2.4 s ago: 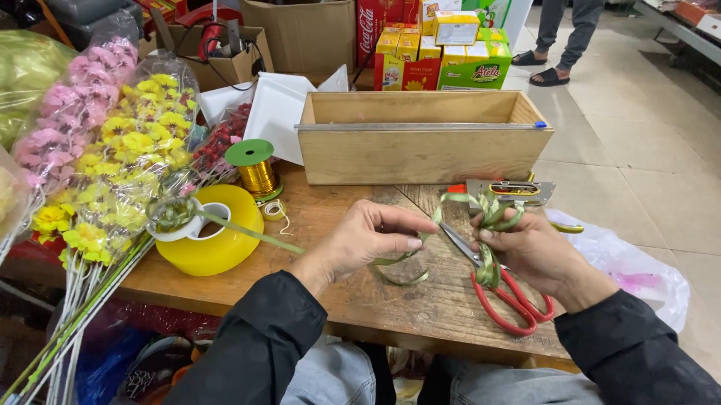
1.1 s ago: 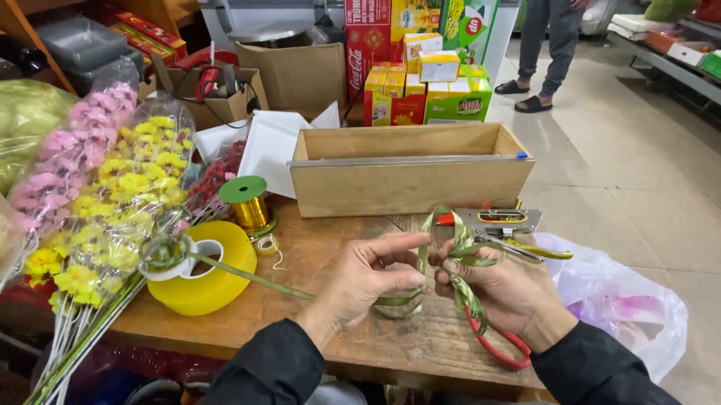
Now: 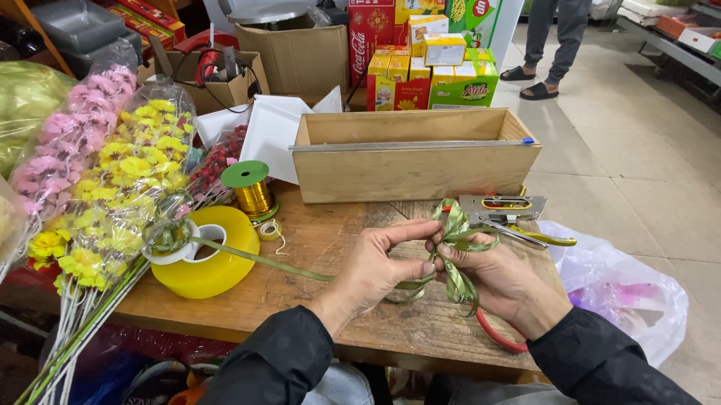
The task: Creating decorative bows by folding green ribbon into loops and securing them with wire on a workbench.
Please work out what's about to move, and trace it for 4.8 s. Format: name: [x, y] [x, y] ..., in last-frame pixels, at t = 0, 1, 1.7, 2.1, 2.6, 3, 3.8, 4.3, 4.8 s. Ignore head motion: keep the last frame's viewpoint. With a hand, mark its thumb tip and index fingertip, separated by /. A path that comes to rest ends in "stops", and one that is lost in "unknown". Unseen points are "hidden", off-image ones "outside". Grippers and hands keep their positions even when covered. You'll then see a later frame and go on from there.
green ribbon bow: [455, 245] [492, 215] [461, 251] [457, 251] [451, 249] [453, 246] [454, 246] [454, 251] [455, 271]
left hand: [439, 272]/[436, 222] [398, 226]/[401, 215] [403, 244]/[391, 224] [410, 254]/[411, 225] [424, 261]/[421, 225] [430, 260]/[428, 224] [434, 263]/[432, 223] [426, 269]/[439, 236] [419, 265]/[433, 252]
right hand: [435, 247]/[434, 235] [496, 204]/[493, 191] [444, 253]/[445, 237] [441, 249]/[437, 240] [434, 246]/[429, 237] [434, 246]/[428, 236] [437, 244]/[436, 234] [434, 259]/[427, 245] [465, 253]/[451, 263]

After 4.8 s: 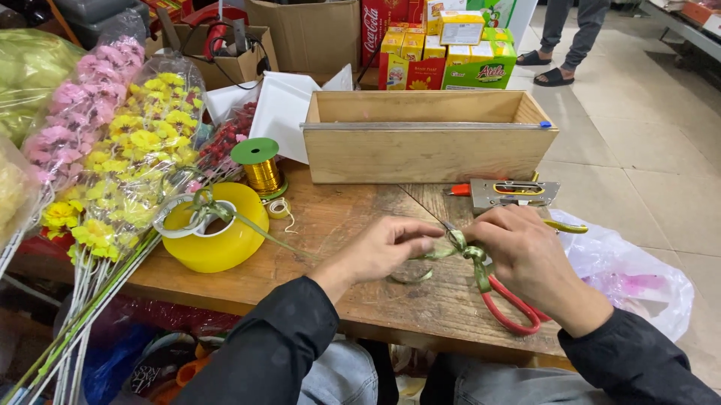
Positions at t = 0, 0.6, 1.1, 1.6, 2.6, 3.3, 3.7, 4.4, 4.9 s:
green ribbon bow: [469, 252] [509, 231] [471, 232] [469, 232] [509, 201] [478, 234] [474, 236] stops
left hand: [433, 245]/[448, 233] [424, 229]/[442, 204] [441, 246]/[445, 204] [450, 249]/[451, 203] [440, 209]/[459, 214] [386, 202]/[367, 207] [420, 224]/[425, 210] [444, 244]/[454, 208] [447, 243]/[457, 202]
right hand: [480, 234]/[465, 244] [493, 235]/[492, 221] [453, 231]/[447, 219] [455, 231]/[451, 215] [508, 194]/[497, 184] [461, 239]/[461, 230] [457, 236]/[454, 229] stops

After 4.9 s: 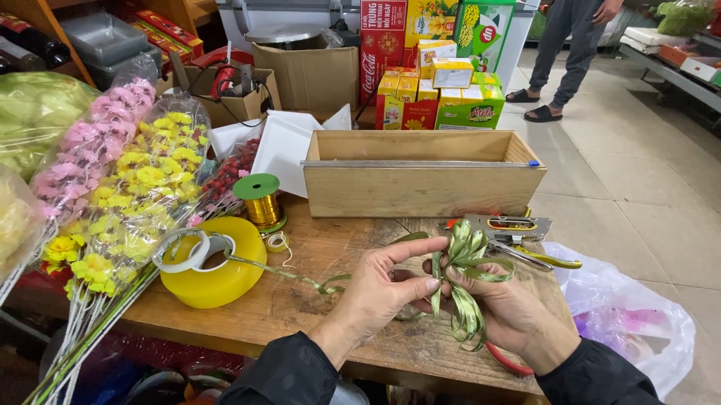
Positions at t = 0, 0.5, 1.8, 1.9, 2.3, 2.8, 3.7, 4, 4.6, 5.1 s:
green ribbon bow: [463, 273] [462, 274] [464, 291] [469, 281] [493, 276] [482, 271] [465, 273] [465, 273] [472, 270] [501, 247]
left hand: [439, 284]/[448, 242] [433, 285]/[448, 245] [439, 318]/[446, 286] [425, 311]/[432, 285] [418, 293]/[433, 273] [432, 286]/[431, 243] [446, 290]/[442, 241] [446, 295]/[442, 243] [433, 290]/[440, 233] [417, 244]/[436, 245]
right hand: [452, 273]/[442, 265] [448, 275]/[442, 265] [472, 297]/[456, 273] [481, 290]/[473, 266] [484, 282]/[478, 270] [460, 263]/[449, 256] [444, 273]/[433, 260] [444, 272]/[442, 261] [456, 268]/[448, 251] [494, 235]/[493, 228]

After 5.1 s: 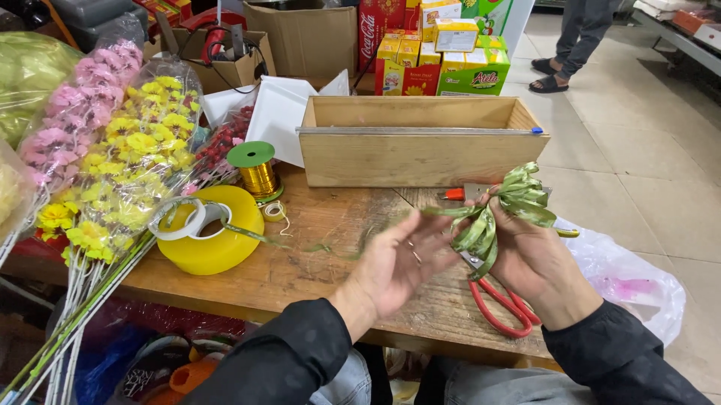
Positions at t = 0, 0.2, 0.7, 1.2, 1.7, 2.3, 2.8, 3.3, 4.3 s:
green ribbon bow: [500, 211] [494, 213] [468, 237] [465, 237] [466, 238] [462, 248] [492, 242] [526, 236] [467, 256]
left hand: [415, 208]/[434, 210] [377, 194]/[393, 196] [419, 226]/[398, 207] [432, 244]/[433, 213] [438, 251]/[437, 212] [430, 255]/[452, 233] outside [425, 211]/[428, 236] [435, 224]/[448, 252]
right hand: [493, 200]/[493, 194] [478, 209]/[481, 194] [448, 236]/[445, 217] [444, 235]/[438, 221] [444, 238]/[436, 225] [457, 255]/[440, 245] [488, 258]/[492, 239] [512, 230]/[507, 223] [449, 257]/[437, 244]

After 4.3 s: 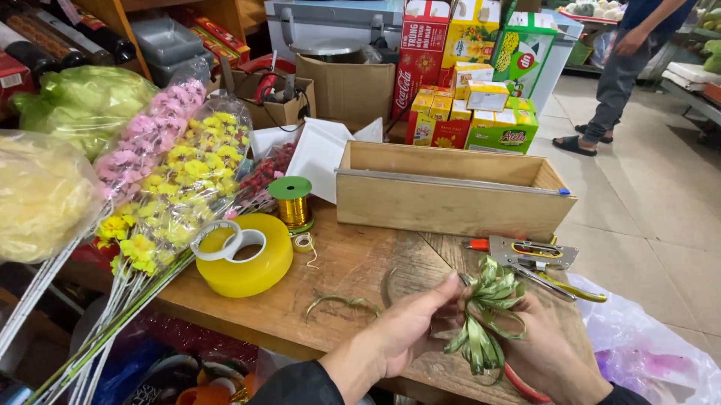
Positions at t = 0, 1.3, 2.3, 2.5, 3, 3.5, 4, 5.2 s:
green ribbon bow: [487, 308] [508, 307] [530, 299] [508, 299] [488, 301] [484, 302] [482, 299] [530, 292]
left hand: [458, 275]/[469, 303] [427, 292]/[427, 271] [435, 298]/[452, 279] [444, 300]/[456, 275] [451, 307]/[461, 266] [465, 310]/[469, 265] [448, 310]/[467, 270] [429, 268]/[453, 283]
right hand: [469, 308]/[458, 294] [489, 304]/[489, 294] [510, 297]/[509, 286] [490, 295]/[489, 286] [471, 299]/[467, 290] [452, 295]/[451, 281] [461, 297]/[459, 282] [516, 289]/[519, 278]

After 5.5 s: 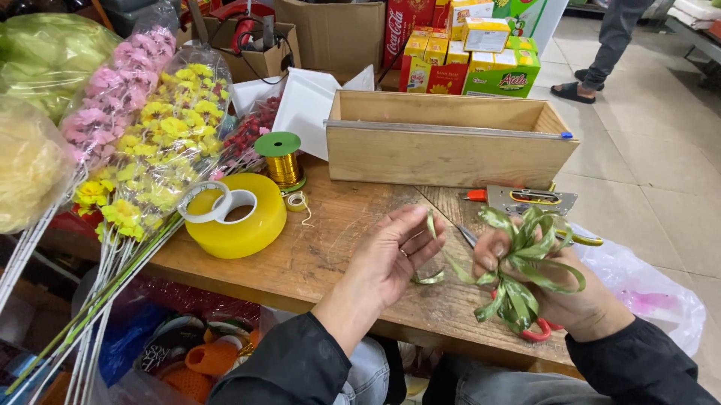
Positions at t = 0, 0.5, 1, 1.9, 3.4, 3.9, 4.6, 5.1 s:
green ribbon bow: [518, 263] [520, 247] [503, 241] [492, 239] [481, 229] [462, 235] [470, 234] [342, 176]
left hand: [424, 210]/[417, 208] [437, 238]/[437, 210] [467, 263]/[467, 219] [461, 267]/[476, 222] [470, 245]/[464, 243] [474, 253]/[469, 242] [472, 249]/[461, 237] [349, 185]/[338, 181]
right hand: [504, 267]/[504, 258] [508, 248]/[504, 225] [489, 240]/[481, 231] [478, 240]/[468, 228] [476, 239]/[495, 210] [460, 238]/[483, 205] [469, 237]/[488, 208] [440, 261]/[437, 247]

